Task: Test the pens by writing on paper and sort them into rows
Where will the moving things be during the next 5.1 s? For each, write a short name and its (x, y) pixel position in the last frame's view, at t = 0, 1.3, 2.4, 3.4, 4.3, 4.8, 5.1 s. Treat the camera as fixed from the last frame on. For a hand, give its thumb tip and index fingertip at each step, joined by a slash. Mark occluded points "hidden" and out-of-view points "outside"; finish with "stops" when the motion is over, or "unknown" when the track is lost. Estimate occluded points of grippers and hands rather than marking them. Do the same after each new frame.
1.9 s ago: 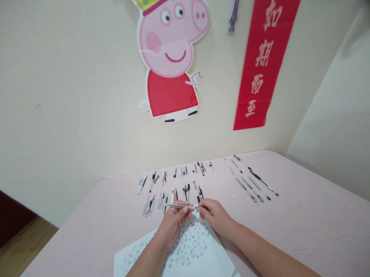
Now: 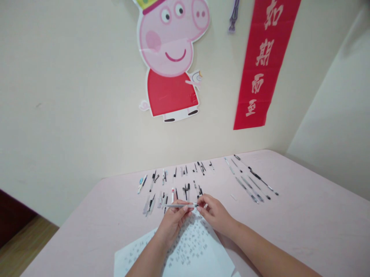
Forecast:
clear gray pen with black end: (180, 205) (180, 206) (181, 206) (181, 207) (182, 204) (193, 217) (196, 218)
left hand: (189, 206)/(189, 205) (189, 207)/(189, 205) (189, 208)/(190, 206) (189, 209)/(190, 207) (186, 203)/(188, 206) (196, 214)/(197, 219) (199, 220)/(198, 227)
right hand: (198, 207)/(198, 208) (198, 207)/(199, 210) (198, 206)/(201, 217) (198, 204)/(200, 217) (198, 207)/(198, 214) (202, 212)/(191, 198) (202, 211)/(193, 203)

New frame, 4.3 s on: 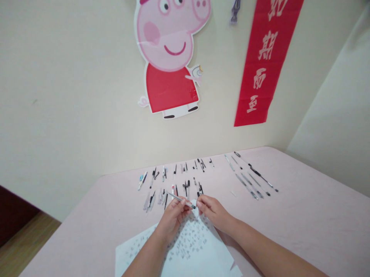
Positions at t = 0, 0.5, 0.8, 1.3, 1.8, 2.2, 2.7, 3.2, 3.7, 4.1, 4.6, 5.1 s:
clear gray pen with black end: (182, 200) (192, 213) (196, 214) (220, 214) (207, 239) (206, 244) (206, 244) (207, 242) stops
left hand: (186, 200)/(188, 202) (196, 210)/(197, 215) (199, 216)/(198, 222) (189, 203)/(196, 207) (189, 204)/(195, 207) stops
right hand: (197, 203)/(197, 211) (202, 208)/(191, 194) (202, 208)/(193, 200) (210, 208)/(200, 212) (199, 256)/(194, 256) (200, 257)/(195, 260) (200, 259)/(196, 263) (201, 256)/(196, 260) stops

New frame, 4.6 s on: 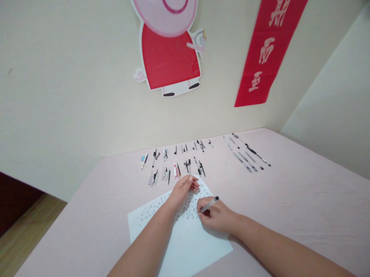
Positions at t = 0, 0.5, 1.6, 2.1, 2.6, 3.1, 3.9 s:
clear gray pen with black end: (209, 205) (209, 205) (217, 199) (231, 176) (231, 173) (217, 183) (227, 179)
small clear pen cap: (231, 168) (231, 168) (231, 168) hidden hidden hidden (196, 180)
left hand: (194, 177)/(198, 181) (194, 177)/(198, 180) (191, 175)/(195, 179) (191, 175)/(195, 179) (191, 175)/(195, 179) (200, 182)/(200, 181) (198, 181)/(196, 180)
right hand: (204, 214)/(200, 217) (204, 215)/(200, 218) (203, 198)/(198, 199) (227, 170)/(224, 163) (236, 171)/(232, 162) (216, 180)/(211, 173) (214, 177)/(207, 174)

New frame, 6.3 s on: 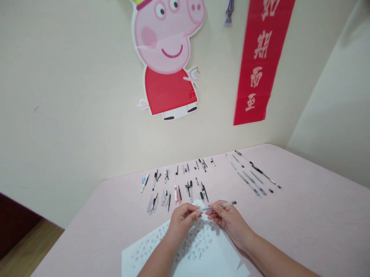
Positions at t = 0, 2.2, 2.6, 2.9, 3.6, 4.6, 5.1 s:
clear gray pen with black end: (217, 206) (224, 162) stops
clear pen barrel: hidden hidden hidden hidden hidden (210, 193) (184, 200)
black ink refill: (214, 162) (214, 162) (214, 162) (212, 161) (220, 176) (222, 178) (222, 178)
left hand: (201, 213)/(199, 212) (191, 200)/(190, 199) (191, 200)/(191, 200) (192, 201)/(192, 200) stops
right hand: (213, 204)/(211, 209) (228, 171)/(227, 172) (220, 166)/(217, 166) (212, 167)/(209, 162) (223, 186)/(217, 178) (215, 193)/(213, 195) (205, 199)/(203, 200)

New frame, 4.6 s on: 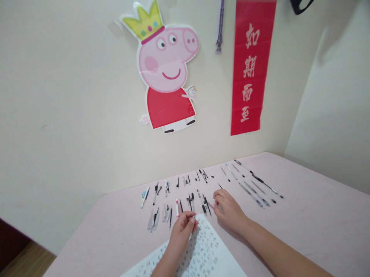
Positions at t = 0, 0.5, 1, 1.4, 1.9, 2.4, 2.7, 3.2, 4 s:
clear pen barrel: (212, 206) (187, 214) (183, 212) (181, 212) (175, 208) (176, 209) (177, 210) (181, 213) (187, 215)
black ink refill: (222, 189) (222, 189) (222, 189) (226, 190) (200, 206) (202, 212) (201, 213) (190, 214) (187, 216)
left hand: (196, 217)/(196, 216) (194, 216)/(196, 216) (187, 210)/(189, 213) (183, 210)/(185, 212) (174, 209)/(177, 210) (175, 209)/(178, 210) (178, 207)/(180, 209) (189, 212)/(189, 211) (193, 216)/(193, 213)
right hand: (217, 205)/(215, 208) (208, 213)/(206, 214) (234, 200)/(234, 200) (235, 200)/(235, 201) (218, 215)/(219, 215) (220, 217)/(219, 218) (219, 218)/(219, 218) (209, 216)/(209, 215) (206, 215)/(208, 215)

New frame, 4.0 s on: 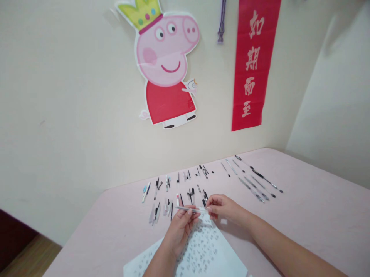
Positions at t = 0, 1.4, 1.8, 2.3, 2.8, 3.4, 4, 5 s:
clear pen barrel: (187, 209) (181, 205) stops
black ink refill: (187, 209) (178, 205) stops
small black pen end plug: (213, 172) (213, 172) (209, 181) (209, 192) (196, 206) stops
left hand: (193, 210)/(193, 207) (185, 203)/(186, 203) (184, 204)/(185, 203) (183, 204)/(184, 203) (182, 204)/(183, 203) (183, 204)/(184, 203) stops
right hand: (206, 209)/(208, 209) (217, 181)/(213, 180) (215, 183)/(210, 180) (216, 189)/(212, 191) (201, 204)/(199, 204) (199, 205)/(197, 196) (200, 204)/(197, 198) (199, 205)/(197, 206)

